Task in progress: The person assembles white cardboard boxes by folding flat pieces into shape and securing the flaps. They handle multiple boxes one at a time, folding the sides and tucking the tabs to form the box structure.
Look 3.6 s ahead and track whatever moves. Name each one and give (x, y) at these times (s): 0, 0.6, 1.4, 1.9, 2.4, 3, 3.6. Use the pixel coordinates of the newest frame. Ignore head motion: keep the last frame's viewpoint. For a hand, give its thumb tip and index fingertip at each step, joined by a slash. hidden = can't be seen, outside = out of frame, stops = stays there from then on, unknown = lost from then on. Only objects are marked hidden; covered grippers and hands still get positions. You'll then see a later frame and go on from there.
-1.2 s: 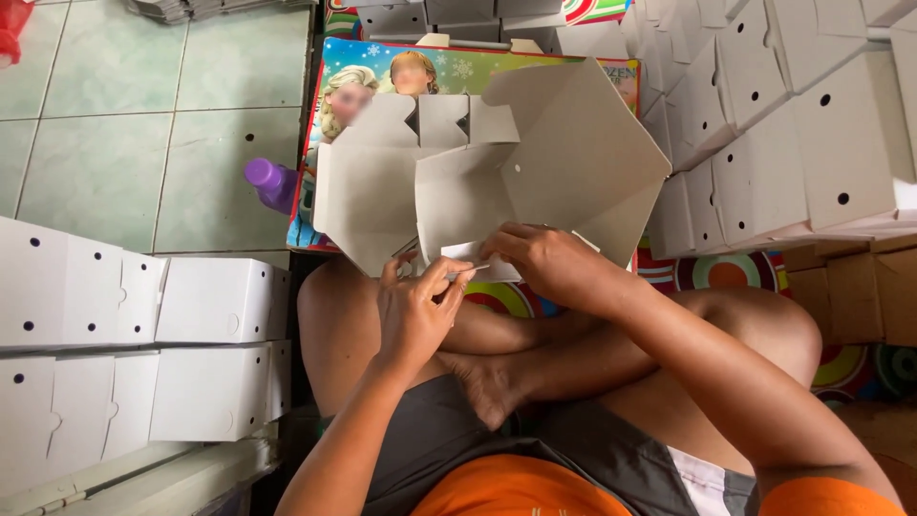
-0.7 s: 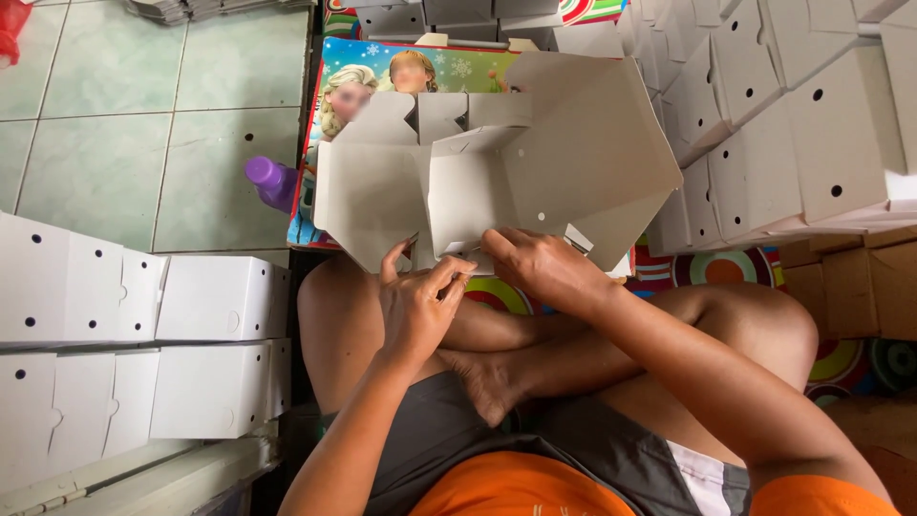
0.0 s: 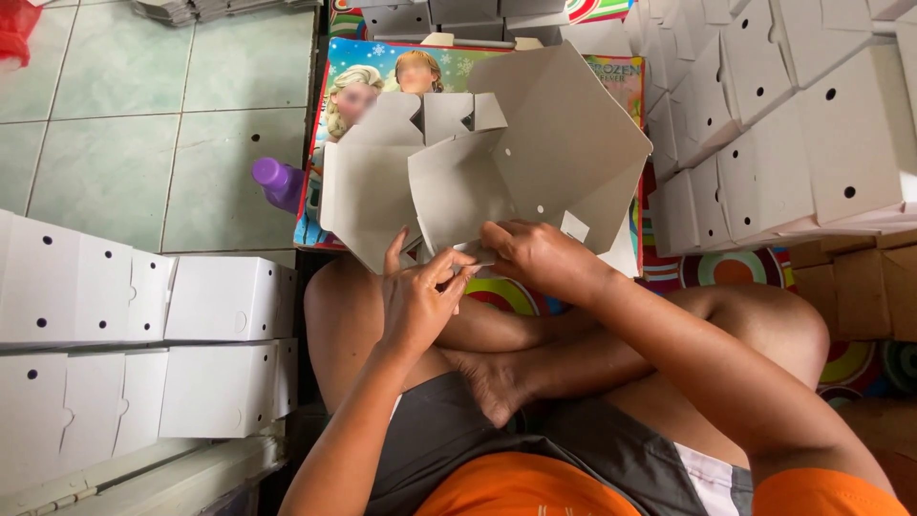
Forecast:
partly folded white cardboard box: (480, 165) (487, 167) (510, 175) (521, 182) (502, 171) (492, 185) (492, 175)
left hand: (472, 268)/(471, 272) (464, 260)/(465, 263) (498, 285)/(490, 291) (501, 276)/(498, 254) (497, 273)/(501, 254) (495, 277)/(505, 253) (497, 276)/(507, 250)
right hand: (495, 267)/(488, 242) (500, 244)/(485, 217) (539, 272)/(508, 273) (544, 282)/(545, 283) outside/(589, 511) (583, 249)/(596, 220) (561, 242)/(561, 234)

